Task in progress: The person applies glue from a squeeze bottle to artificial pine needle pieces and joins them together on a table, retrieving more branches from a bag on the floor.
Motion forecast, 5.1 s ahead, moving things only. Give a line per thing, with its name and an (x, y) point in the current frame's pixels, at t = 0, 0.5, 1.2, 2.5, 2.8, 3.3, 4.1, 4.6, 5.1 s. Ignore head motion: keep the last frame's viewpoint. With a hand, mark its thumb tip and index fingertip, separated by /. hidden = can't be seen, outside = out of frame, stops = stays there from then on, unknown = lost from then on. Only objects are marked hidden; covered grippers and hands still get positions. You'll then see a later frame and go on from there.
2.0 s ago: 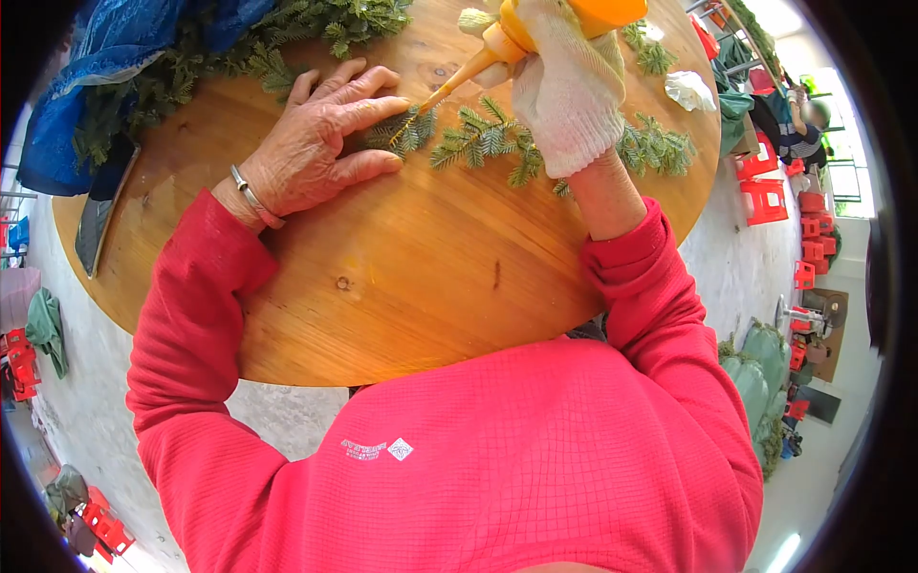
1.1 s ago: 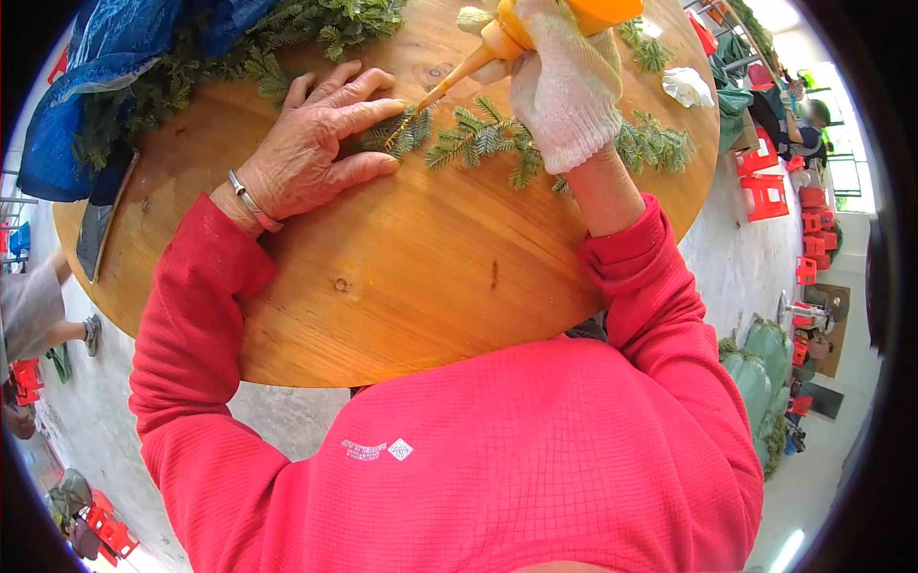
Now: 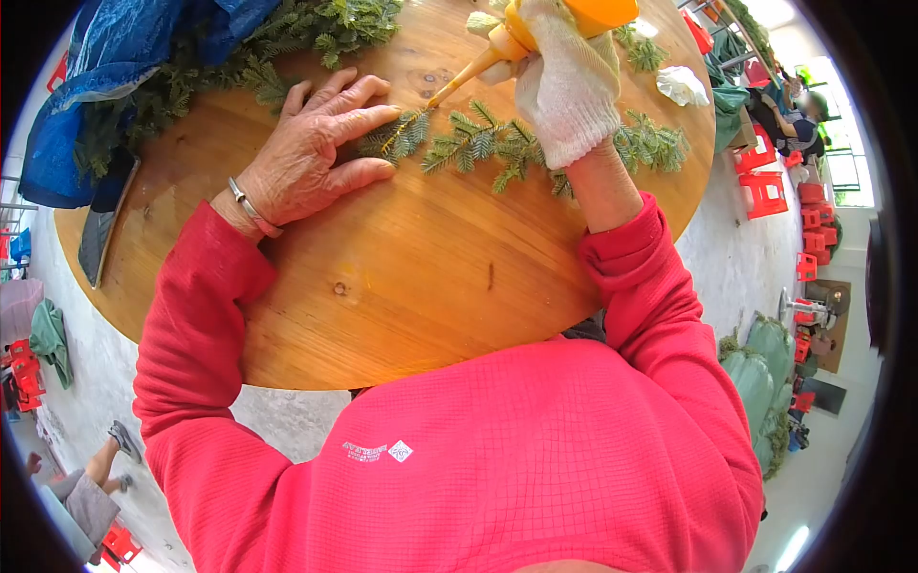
orange glue squeeze bottle: (552, 23) (581, 20) (676, 77) (736, 195) (736, 205) (746, 225) (771, 272) (706, 189) (704, 173)
small green pine sprig: (397, 138) (398, 135) (491, 141) (483, 167) stops
left hand: (371, 171)/(391, 112) (368, 170)/(390, 111) (451, 160)/(484, 100) outside/(657, 569) outside/(659, 565) (574, 434)/(609, 377) (493, 443)/(487, 420) (432, 149)/(435, 99) (325, 13)/(325, 15)
right hand: outside outside (660, 49)/(643, 38) (765, 166)/(745, 162) (768, 173)/(748, 170) (776, 203)/(762, 192) (807, 266)/(789, 239) (732, 173)/(710, 167) (729, 163)/(706, 144)

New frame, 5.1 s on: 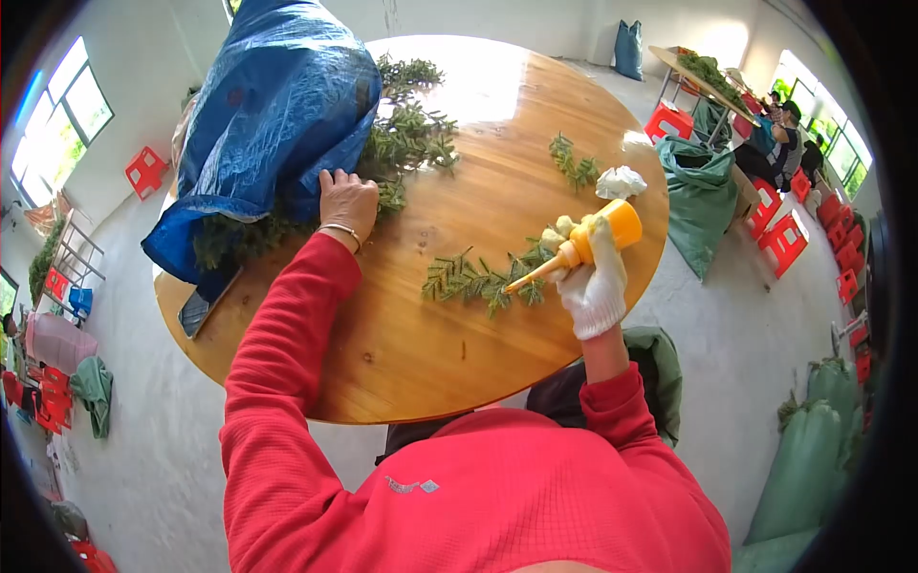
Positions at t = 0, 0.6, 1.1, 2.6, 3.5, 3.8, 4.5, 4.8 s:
orange glue squeeze bottle: (594, 239) (564, 232) (579, 232) (437, 230) (423, 233) (433, 225) (448, 210) (454, 205)
small green pine sprig: hidden (383, 266) hidden (402, 285) stops
left hand: (364, 193)/(364, 193) (363, 280)/(374, 252) (430, 304)/(447, 282) (384, 302)/(394, 278) (388, 312)/(393, 275) stops
right hand: (608, 222)/(591, 219) (570, 213)/(557, 212) (594, 214)/(574, 208) (436, 182)/(434, 191) (416, 203)/(411, 208) (420, 196)/(421, 199) (432, 193)/(432, 193) (439, 185)/(440, 184)

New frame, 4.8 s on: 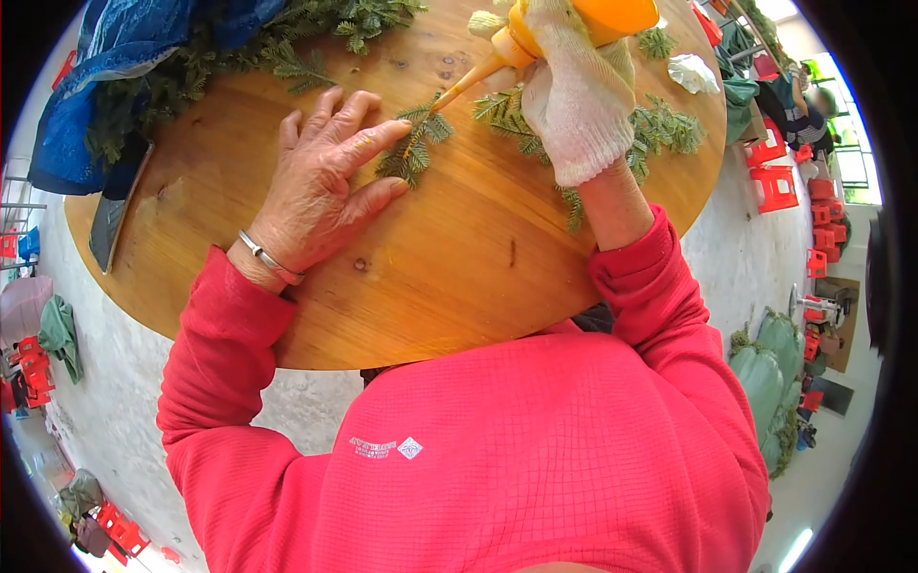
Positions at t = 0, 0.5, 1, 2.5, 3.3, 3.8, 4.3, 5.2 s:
orange glue squeeze bottle: (562, 27) (574, 24) (686, 32) (615, 38) (589, 38) (543, 30) (553, 40) (567, 38)
small green pine sprig: (415, 143) (413, 143) (481, 148) stops
small green pine sprig: (304, 73) (304, 73) (304, 73) (389, 110) (387, 145) (402, 145) (411, 145) (435, 124)
left hand: (391, 187)/(404, 127) (391, 188)/(404, 127) (451, 167)/(472, 113) (372, 137)/(372, 103) (383, 157)/(375, 108) (396, 170)/(398, 103) (381, 153)/(390, 124) (423, 153)/(425, 114)
right hand: outside outside outside/(699, 11) outside outside outside outside outside

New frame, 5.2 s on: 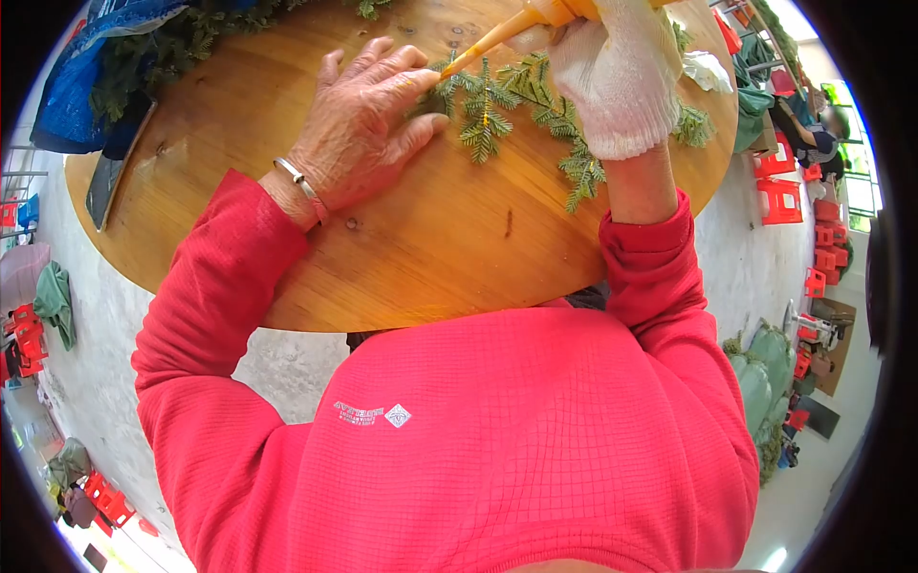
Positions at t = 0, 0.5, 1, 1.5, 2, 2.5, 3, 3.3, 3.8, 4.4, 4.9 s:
orange glue squeeze bottle: (577, 9) (589, 7) (595, 9) (562, 17) (548, 22) (530, 23) (538, 11) (554, 5) (552, 4) outside outside
small green pine sprig: (439, 89) (437, 81) (399, 61) (431, 90) (435, 99) stops
left hand: (425, 117)/(429, 79) (416, 112)/(417, 85) (362, 82)/(363, 77) (413, 131)/(400, 120) (415, 121)/(435, 81) (420, 130)/(440, 76) stops

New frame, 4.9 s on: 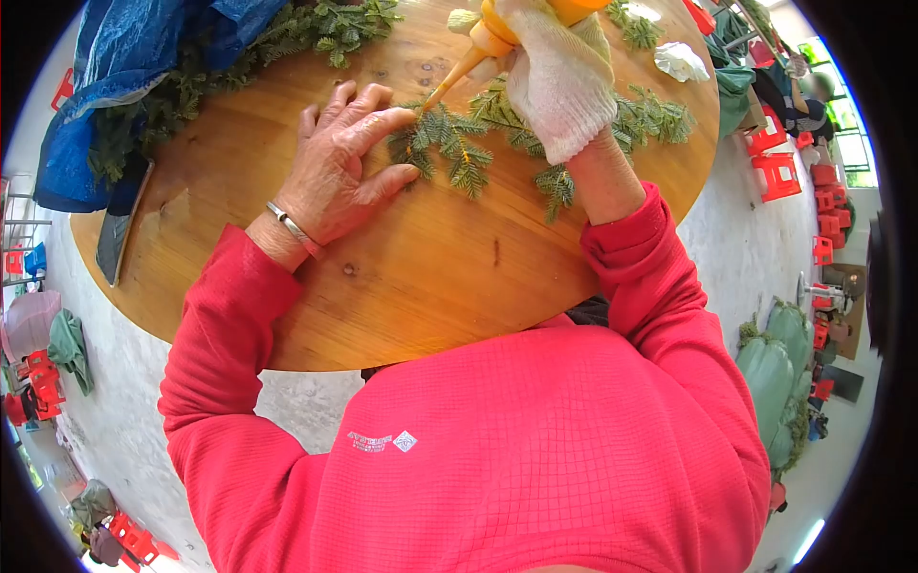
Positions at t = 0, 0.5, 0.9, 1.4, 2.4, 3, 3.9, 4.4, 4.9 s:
orange glue squeeze bottle: (522, 19) (542, 10) outside outside (547, 4) stops
small green pine sprig: (413, 143) (415, 141) (417, 138) (416, 134) (416, 134) (461, 147) hidden hidden hidden
bunch of green pine sprigs: (631, 125) (631, 125) (631, 125) (631, 125) (631, 125) (601, 144) (546, 148) (540, 177) (758, 293)
left hand: (405, 175)/(411, 118) (399, 175)/(409, 118) (401, 175)/(410, 120) (392, 172)/(402, 116) (392, 168)/(399, 113) (502, 176)/(503, 74) (565, 138)/(544, 69) (492, 48)/(500, 37) (613, 128)/(591, 72)
right hand: outside outside outside outside (614, 19)/outside (639, 141)/(661, 72) (509, 209)/(554, 66) (526, 187)/(530, 136) (766, 236)/(762, 232)

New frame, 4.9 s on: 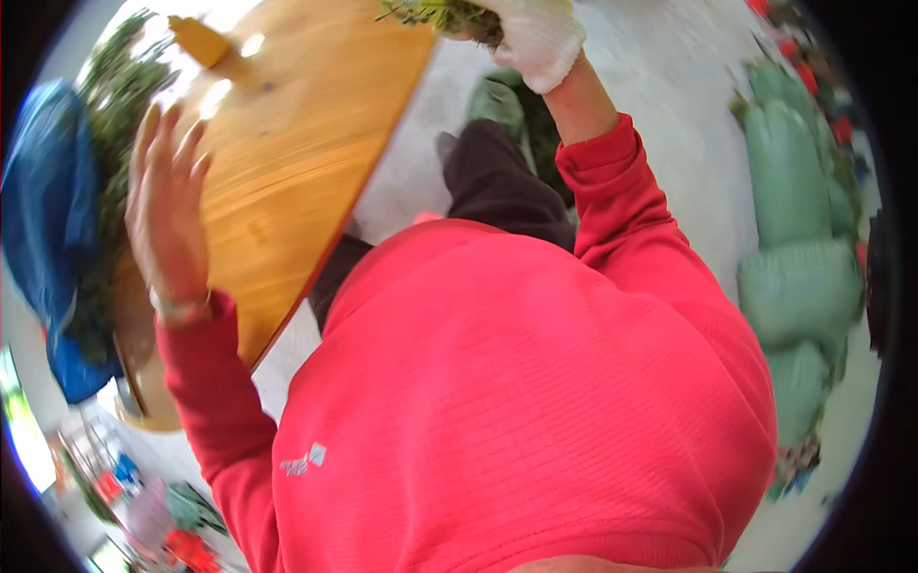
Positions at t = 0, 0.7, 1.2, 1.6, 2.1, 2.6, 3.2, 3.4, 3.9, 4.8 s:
bunch of green pine sprigs: (448, 16) (542, 130) hidden hidden hidden hidden hidden hidden hidden hidden
left hand: (147, 148)/(160, 108) (379, 103)/(341, 49) (437, 83)/(394, 36) (435, 110)/(395, 54) (379, 185)/(357, 102) (302, 156)/(275, 77) (252, 335)/(201, 223) unknown
right hand: outside (547, 129)/(558, 119) (535, 149)/(557, 127) (566, 122)/(584, 118) (572, 115)/(576, 117) (563, 82)/(577, 73) (527, 31)/(540, 3) (490, 33)/outside (448, 79)/(453, 40) (280, 66)/(281, 23)

